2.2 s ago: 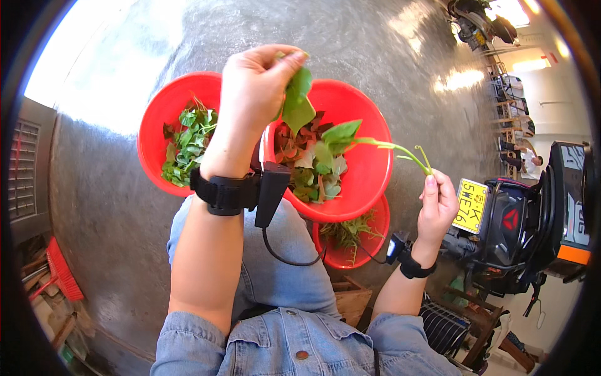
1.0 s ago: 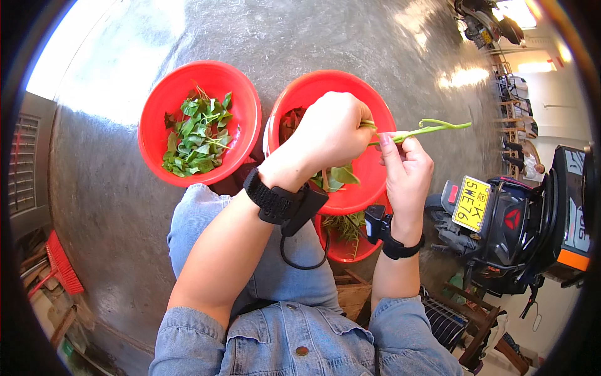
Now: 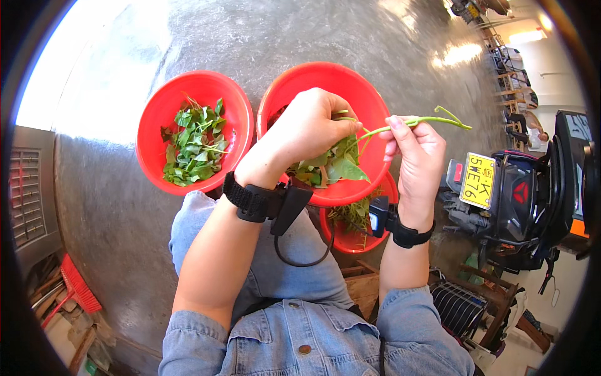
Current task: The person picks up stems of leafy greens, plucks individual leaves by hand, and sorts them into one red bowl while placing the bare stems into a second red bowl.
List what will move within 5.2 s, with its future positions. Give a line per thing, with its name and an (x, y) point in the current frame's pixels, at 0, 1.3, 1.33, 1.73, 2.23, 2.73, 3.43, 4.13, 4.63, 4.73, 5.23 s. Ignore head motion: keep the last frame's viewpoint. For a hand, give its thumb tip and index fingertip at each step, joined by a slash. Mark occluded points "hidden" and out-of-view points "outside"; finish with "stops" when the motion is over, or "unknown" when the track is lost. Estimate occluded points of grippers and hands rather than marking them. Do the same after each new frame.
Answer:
leafy green stem: (399, 125) (409, 194) (402, 195) hidden hidden hidden hidden hidden hidden hidden hidden
leafy green stem: hidden hidden hidden hidden (211, 124) (225, 112) (177, 80) (356, 106) (364, 104) (360, 104) (325, 105)
left hand: (354, 121)/(350, 123) (358, 120)/(337, 69) (361, 117)/(341, 67) (264, 69)/(259, 40) (80, 133)/(80, 121) (74, 137)/(76, 125) (72, 129)/(77, 115) (309, 88)/(313, 77) (324, 92)/(327, 86) (322, 92)/(324, 86) (302, 65)/(309, 65)
right hand: (396, 117)/(390, 118) (394, 205)/(397, 202) (391, 209)/(399, 202) (345, 157)/(349, 134) (216, 123)/(223, 110) (219, 120)/(224, 107) (206, 62)/(208, 61) (406, 110)/(400, 100) (404, 117)/(402, 105) (400, 116)/(398, 104) (351, 142)/(349, 128)

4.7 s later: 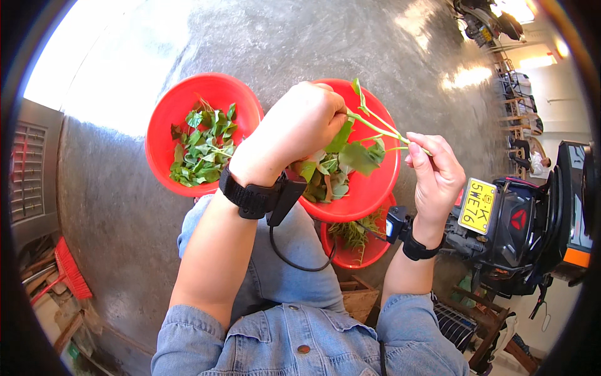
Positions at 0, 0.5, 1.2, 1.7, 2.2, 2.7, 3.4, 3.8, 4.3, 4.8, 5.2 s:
leafy green stem: (376, 129) (343, 126) (388, 133) (375, 129) (373, 130) (367, 146) (375, 165) (370, 157) (387, 142) (393, 134) (392, 134)
left hand: (340, 113)/(343, 107) (324, 84)/(331, 85) (348, 101)/(347, 97) (349, 100)/(347, 96) (338, 103)/(335, 103) (335, 83)/(336, 82) (358, 156)/(360, 149) (366, 128)/(363, 124) (351, 107)/(348, 109) (365, 130)/(366, 125) (365, 127)/(363, 122)
right hand: (411, 144)/(411, 133) (364, 165)/(363, 152) (438, 156)/(428, 146) (408, 153)/(399, 142) (415, 146)/(410, 135) (406, 157)/(402, 148) (404, 159)/(400, 155) (377, 160)/(375, 154) (409, 150)/(406, 142) unknown

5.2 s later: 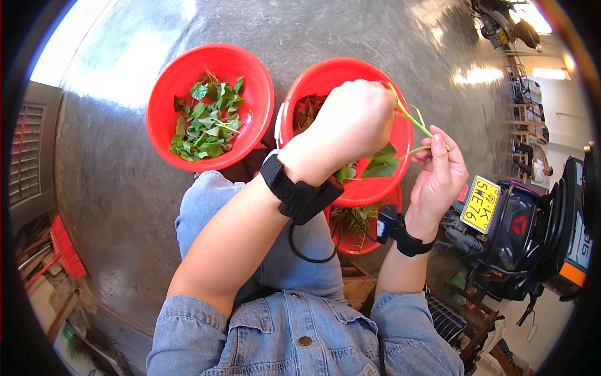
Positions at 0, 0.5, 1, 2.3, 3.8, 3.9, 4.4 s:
leafy green stem: (414, 121) (401, 126) (408, 109) hidden hidden hidden hidden
branched sprig of leafy greens: hidden hidden hidden hidden (197, 52) (218, 26) (421, 46)
left hand: (387, 111)/(385, 106) (373, 58)/(368, 59) (398, 133)/(395, 130) (373, 141)/(376, 123) (93, 73)/(97, 65) (139, 56)/(139, 51) (350, 77)/(352, 68)
right hand: (439, 134)/(432, 124) (413, 133)/(410, 125) (428, 123)/(423, 115) (404, 203)/(414, 190) (244, 57)/(241, 62) (292, 38)/(279, 46) (463, 103)/(446, 89)

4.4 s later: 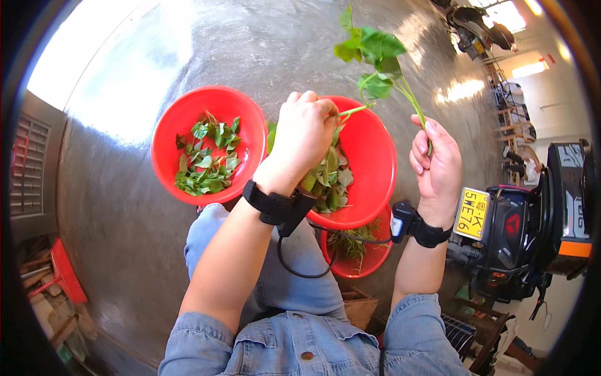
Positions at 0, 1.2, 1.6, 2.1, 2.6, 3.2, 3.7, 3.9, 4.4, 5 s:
branched sprig of leafy greens: (387, 79) (402, 119) (399, 119) (394, 122) (385, 132) (402, 132) (387, 129) (397, 137) (407, 134) (381, 145)
left hand: (331, 114)/(332, 106) (372, 145)/(367, 152) (357, 146)/(356, 139) (356, 145)/(355, 142) (355, 122)/(357, 128) (362, 145)/(360, 141) (344, 107)/(348, 112) (334, 90)/(338, 93) (372, 141)/(368, 138) (338, 103)/(344, 109)
right hand: (427, 121)/(412, 112) (437, 140)/(429, 135) (429, 141)/(425, 138) (420, 138)/(412, 136) (394, 154)/(393, 148) (422, 149)/(420, 143) (399, 154)/(398, 147) (416, 158)/(412, 153) (434, 158)/(427, 153) (393, 173)/(389, 166)

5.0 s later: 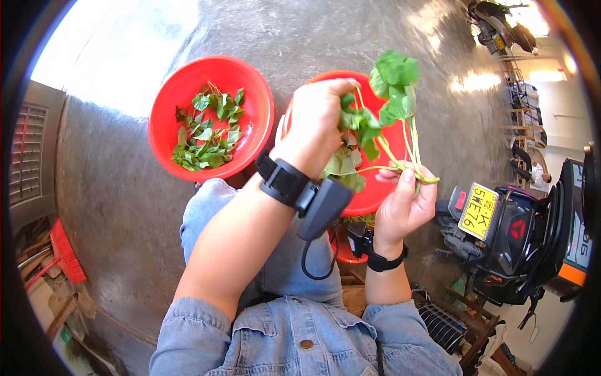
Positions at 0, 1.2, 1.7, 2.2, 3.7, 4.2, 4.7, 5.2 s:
branched sprig of leafy greens: (401, 132) (403, 112) (402, 119) (449, 128) (416, 153) (393, 151) (396, 144) (404, 150)
left hand: (355, 78)/(362, 86) (398, 120)/(398, 125) (353, 70)/(358, 75) (374, 146)/(373, 117) (399, 160)/(404, 154) (409, 142)/(407, 140) (346, 40)/(353, 51) (372, 129)/(377, 124)
right hand: (412, 165)/(408, 157) (436, 148)/(427, 140) (423, 154)/(415, 145) (471, 173)/(465, 166) (428, 182)/(424, 174) (407, 160)/(398, 169) (447, 175)/(438, 188) (441, 186)/(436, 194)

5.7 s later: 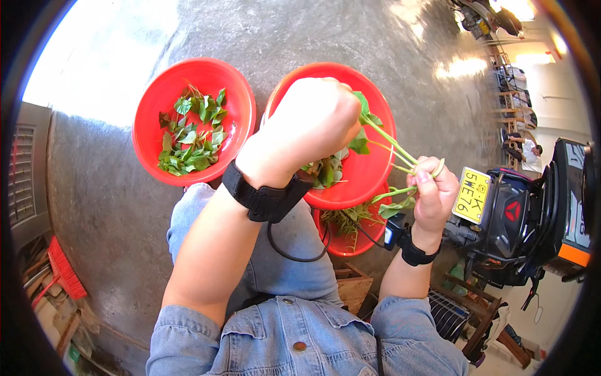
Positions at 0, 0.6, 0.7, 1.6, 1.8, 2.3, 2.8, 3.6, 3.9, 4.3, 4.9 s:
branched sprig of leafy greens: (387, 139) (396, 129) (396, 131) (382, 152) (404, 147) (412, 150) (412, 151) (390, 145) (399, 143) (402, 148) (415, 147)
left hand: (348, 116)/(336, 115) (315, 38)/(317, 42) (338, 59)/(339, 54) (330, 41)/(333, 44) (367, 87)/(365, 83) (378, 127)/(382, 118) (375, 138)/(373, 130) (373, 92)/(371, 97) (372, 103)/(371, 104) (380, 111)/(377, 108) (389, 122)/(386, 113)
right hand: (419, 167)/(416, 179) (460, 170)/(449, 185) (459, 170)/(448, 185) (418, 178)/(413, 191) (450, 174)/(440, 190) (449, 166)/(439, 183) (448, 163)/(438, 180) (408, 163)/(400, 179) (425, 162)/(416, 178) (426, 169)/(417, 184) (438, 164)/(426, 180)

